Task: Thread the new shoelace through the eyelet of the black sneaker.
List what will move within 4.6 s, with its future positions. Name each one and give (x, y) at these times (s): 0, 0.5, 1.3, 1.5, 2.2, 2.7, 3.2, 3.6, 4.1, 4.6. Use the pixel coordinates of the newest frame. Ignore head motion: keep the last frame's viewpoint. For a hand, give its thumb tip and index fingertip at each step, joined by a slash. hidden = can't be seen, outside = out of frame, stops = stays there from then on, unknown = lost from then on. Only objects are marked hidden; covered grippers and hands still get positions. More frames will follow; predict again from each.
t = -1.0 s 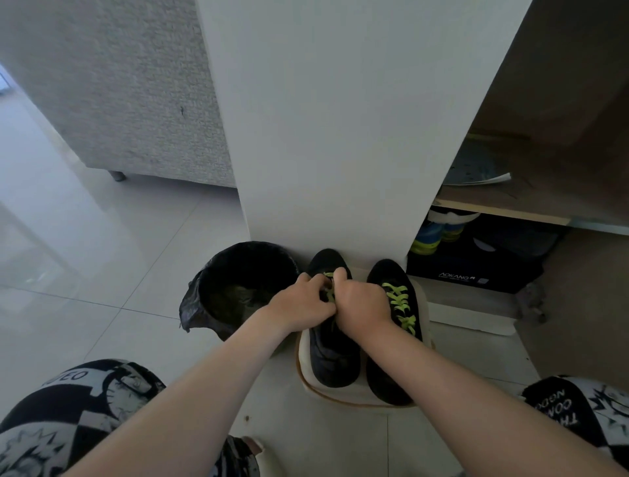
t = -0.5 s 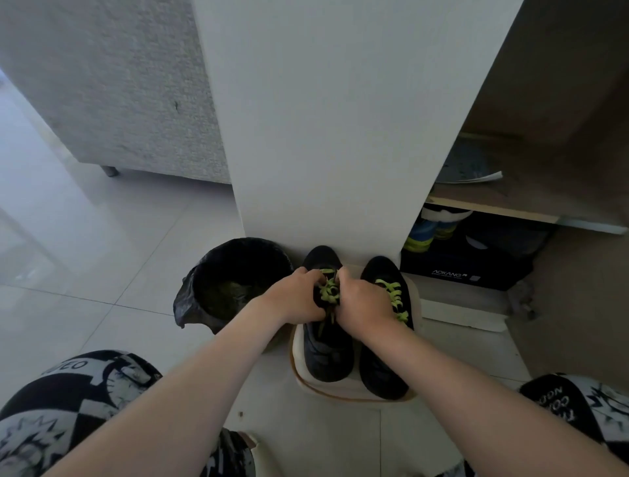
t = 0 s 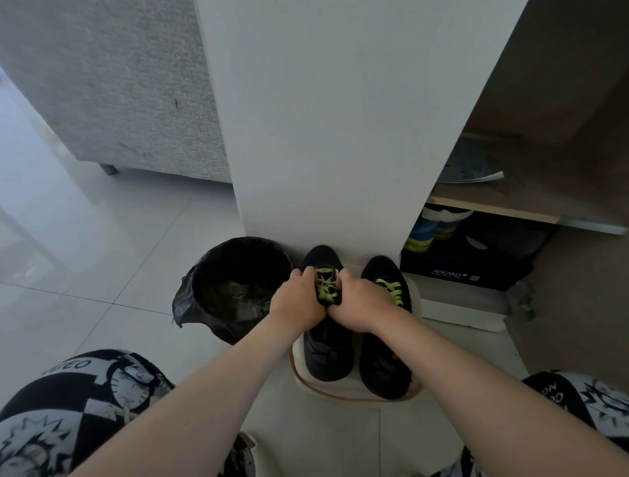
black sneaker with green laces: (327, 315) (328, 314) (326, 315) (325, 318) (342, 323) (448, 304) (540, 189) (523, 161) (529, 160) (544, 154)
black sneaker with green laces: (387, 327) (387, 327) (387, 327) (387, 327) (390, 328) (513, 307) (625, 194) (583, 163) (581, 174) (596, 159)
left hand: (322, 298)/(315, 276) (329, 301)/(317, 274) (328, 313)/(327, 281) (332, 326)/(330, 291) (333, 323)/(344, 299) (433, 288)/(435, 287) (541, 152)/(533, 132) (511, 135)/(514, 148) (546, 179)/(540, 140) (559, 183)/(545, 137)
right hand: (329, 304)/(340, 285) (335, 298)/(345, 282) (332, 303)/(336, 303) (332, 309)/(337, 310) (401, 327)/(399, 300) (535, 289)/(511, 268) outside/(623, 179) (599, 145)/(583, 150) (555, 204)/(571, 168) (585, 194)/(603, 155)

